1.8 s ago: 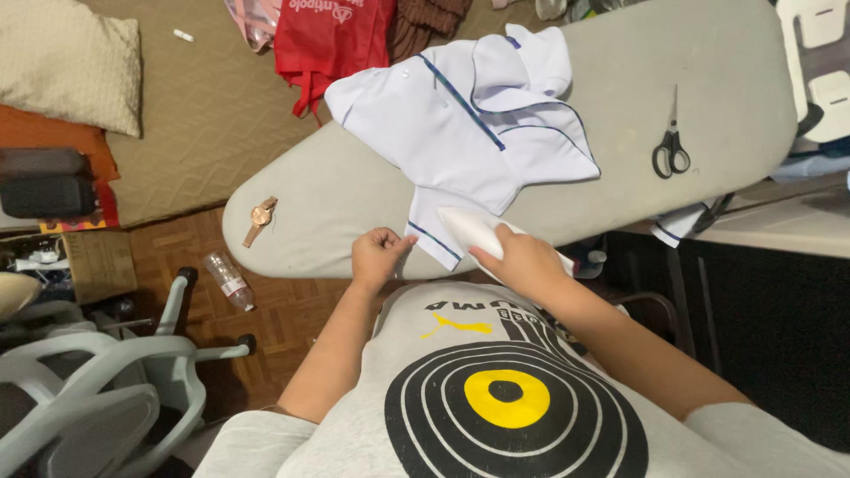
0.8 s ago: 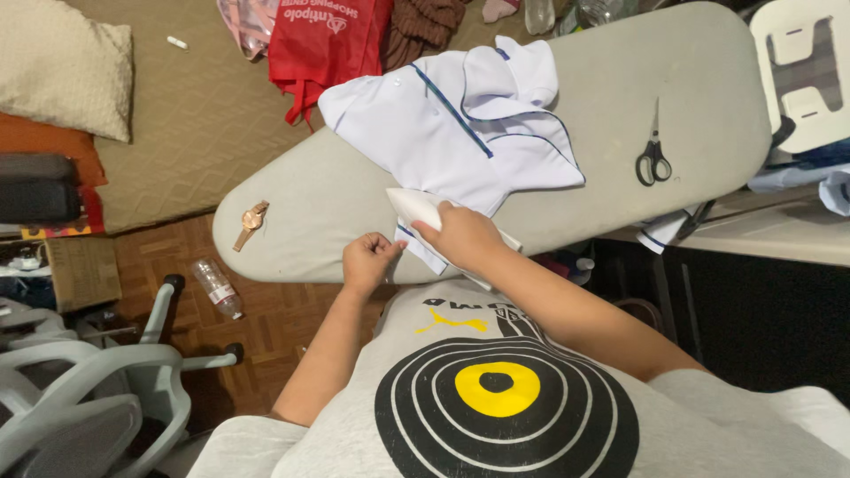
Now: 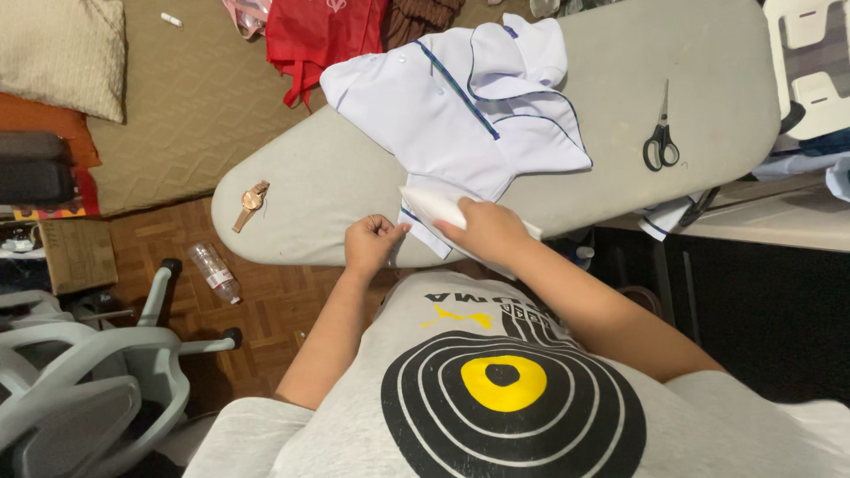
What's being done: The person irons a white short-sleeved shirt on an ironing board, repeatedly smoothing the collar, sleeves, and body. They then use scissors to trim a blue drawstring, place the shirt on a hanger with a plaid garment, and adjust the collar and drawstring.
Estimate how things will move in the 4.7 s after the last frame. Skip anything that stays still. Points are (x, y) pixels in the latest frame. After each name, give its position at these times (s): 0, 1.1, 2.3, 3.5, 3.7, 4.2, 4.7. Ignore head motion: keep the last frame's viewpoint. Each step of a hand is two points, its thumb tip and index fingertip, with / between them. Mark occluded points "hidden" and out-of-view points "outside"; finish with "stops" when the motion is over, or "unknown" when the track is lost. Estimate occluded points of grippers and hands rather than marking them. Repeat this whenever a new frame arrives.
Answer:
white shirt with blue trim: (454, 117) (438, 123) (437, 124) (430, 118) (430, 121) (416, 115) (388, 128)
white clothes iron: (462, 220) (530, 273) (438, 226) (782, 132) (791, 132) (769, 114) (769, 114)
left hand: (407, 227)/(391, 239) (436, 252)/(429, 214) (384, 266)/(397, 233) (456, 240)/(450, 202) (468, 216)/(471, 178) (417, 197)/(432, 184) (436, 226)/(408, 222)
right hand: (439, 227)/(465, 220) (520, 253)/(539, 244) (418, 218)/(449, 212) (713, 155)/(763, 142) (707, 151)/(746, 148) (639, 188)/(680, 173) (475, 117)/(481, 137)

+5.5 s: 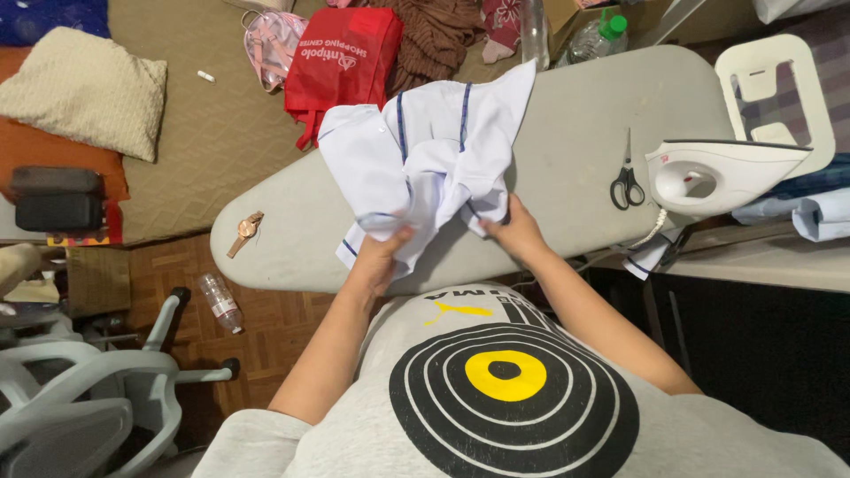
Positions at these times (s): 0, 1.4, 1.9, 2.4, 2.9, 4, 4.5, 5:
white shirt with blue trim: (425, 159) (447, 187) (441, 188) (452, 199) (432, 147) (473, 148) (469, 154) (437, 68)
left hand: (394, 220)/(402, 205) (461, 275)/(437, 269) (453, 251)/(436, 242) (453, 231)/(457, 237) (351, 98)/(347, 81) (479, 276)/(491, 283) (382, 175)/(394, 163) (330, 154)/(303, 128)
right hand: (480, 220)/(494, 193) (551, 276)/(539, 253) (545, 258)/(531, 267) (603, 210)/(595, 200) (565, 112)/(565, 100) (546, 188)/(537, 172) (552, 209)/(536, 189) (564, 143)/(558, 110)

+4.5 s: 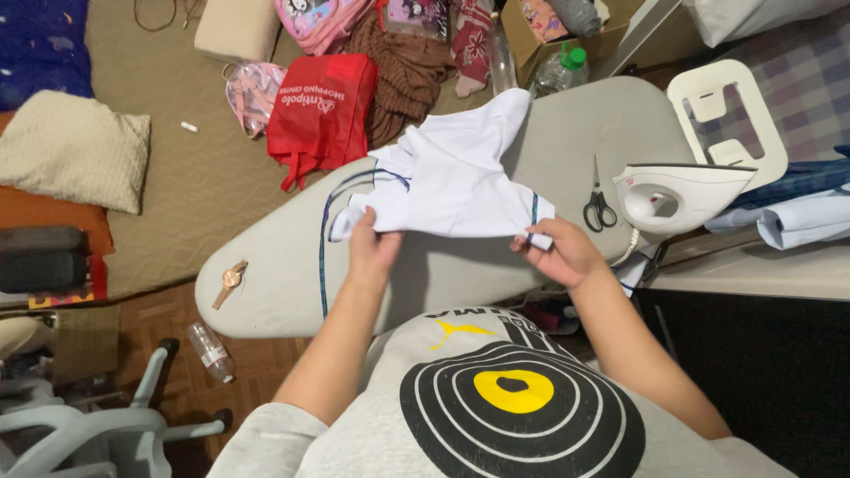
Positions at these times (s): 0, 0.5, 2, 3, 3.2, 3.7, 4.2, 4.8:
white shirt with blue trim: (452, 179) (415, 102) (423, 186) stops
white clothes iron: (677, 197) (677, 197) (577, 249) (506, 235) (503, 253) (497, 222) (497, 241) (496, 257)
left hand: (368, 204)/(380, 191) (317, 187)/(290, 164) (449, 276)/(453, 244) (441, 273)/(447, 244) stops
right hand: (533, 228)/(516, 210) (538, 166)/(530, 136) (578, 250)/(585, 254) (506, 217)/(511, 198) (503, 231)/(509, 204) (500, 200)/(509, 176) (500, 217)/(509, 193) (497, 237)/(504, 212)

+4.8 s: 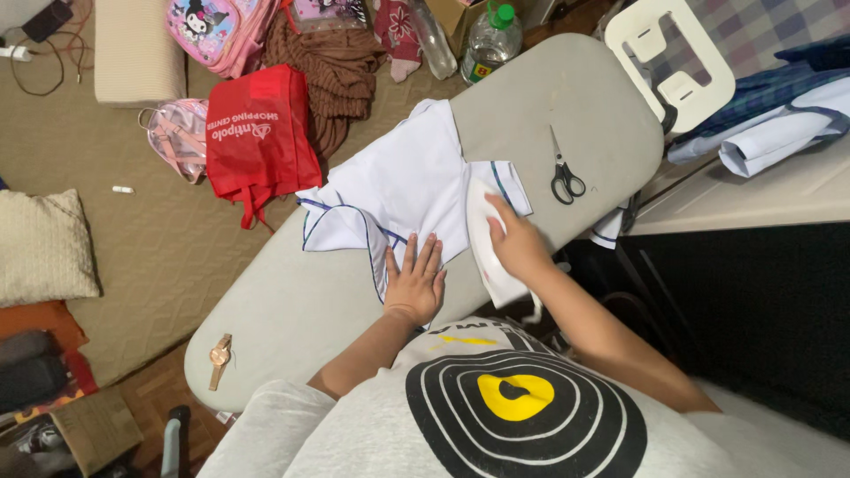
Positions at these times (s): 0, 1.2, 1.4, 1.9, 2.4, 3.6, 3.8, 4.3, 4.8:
white clothes iron: (497, 246) (503, 262) (498, 240) (506, 261) (497, 239) (494, 212) (523, 245) (480, 231) (500, 241)
left hand: (442, 275)/(439, 242) (442, 270)/(436, 237) (442, 268)/(436, 236) (442, 264)/(436, 232) (441, 263)/(436, 231) (444, 267)/(435, 234) (435, 271)/(400, 231) (399, 262)/(391, 279) (418, 272)/(396, 231)
right hand: (491, 223)/(490, 197) (492, 250)/(485, 224) (485, 214)/(481, 190) (494, 246)/(489, 222) (483, 212)/(480, 188) (481, 186)/(478, 162) (508, 236)/(499, 199) (488, 230)/(465, 210) (505, 240)/(486, 216)

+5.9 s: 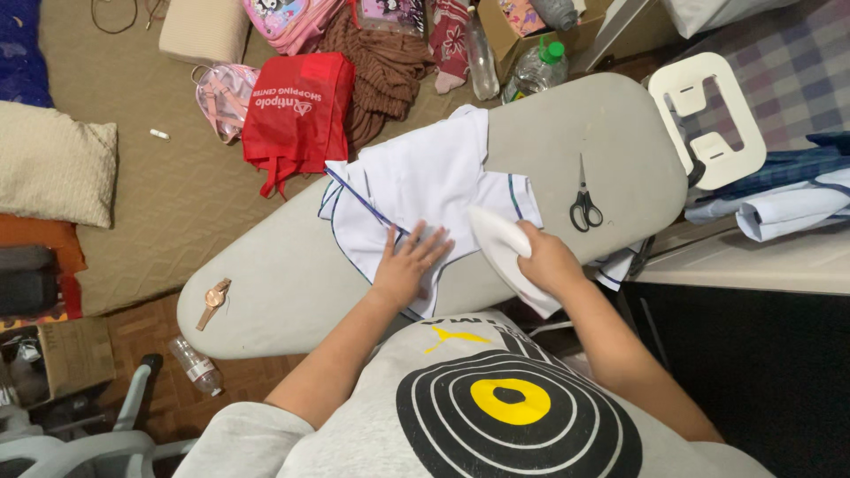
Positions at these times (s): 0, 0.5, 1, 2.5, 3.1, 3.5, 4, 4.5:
white clothes iron: (515, 262) (520, 278) (504, 244) (533, 227) (538, 285) (534, 277) (568, 295) (497, 215)
left hand: (420, 296)/(441, 234) (419, 301)/(456, 244) (419, 303)/(457, 245) (419, 297)/(462, 242) (421, 297)/(440, 222) stops
right hand: (526, 254)/(522, 221) (515, 252)/(533, 252) (501, 208)/(518, 218) (530, 190)/(544, 206) (534, 257)/(545, 270) (535, 248)/(549, 264) (567, 266)/(578, 280) (495, 179)/(509, 195)

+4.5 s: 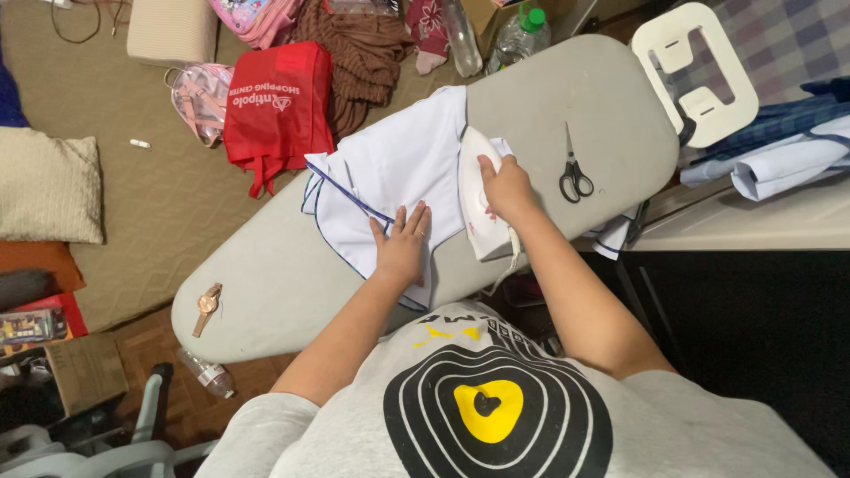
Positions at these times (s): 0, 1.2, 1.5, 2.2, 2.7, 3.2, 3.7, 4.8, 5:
white shirt with blue trim: (398, 175) (398, 175) (398, 175) (398, 175) (400, 170) (377, 186) (382, 195) (390, 210) (402, 207)
white clothes iron: (485, 195) (482, 201) (489, 218) (503, 249) (628, 207) (651, 151) (648, 143) stops
left hand: (416, 286)/(426, 208) (420, 286)/(425, 205) (419, 290)/(425, 207) (417, 290)/(425, 202) (503, 228)/(495, 179) (464, 268)/(471, 232) (453, 265)/(453, 283) (371, 330)/(374, 319) (372, 305)/(381, 311)
right hand: (479, 158)/(496, 173) (482, 171)/(500, 184) (487, 189)/(505, 199) (490, 232)/(508, 233) (618, 231)/(635, 210) (616, 180)/(657, 157) (500, 227)/(517, 207) (505, 216)/(505, 220) (540, 238)/(529, 240)

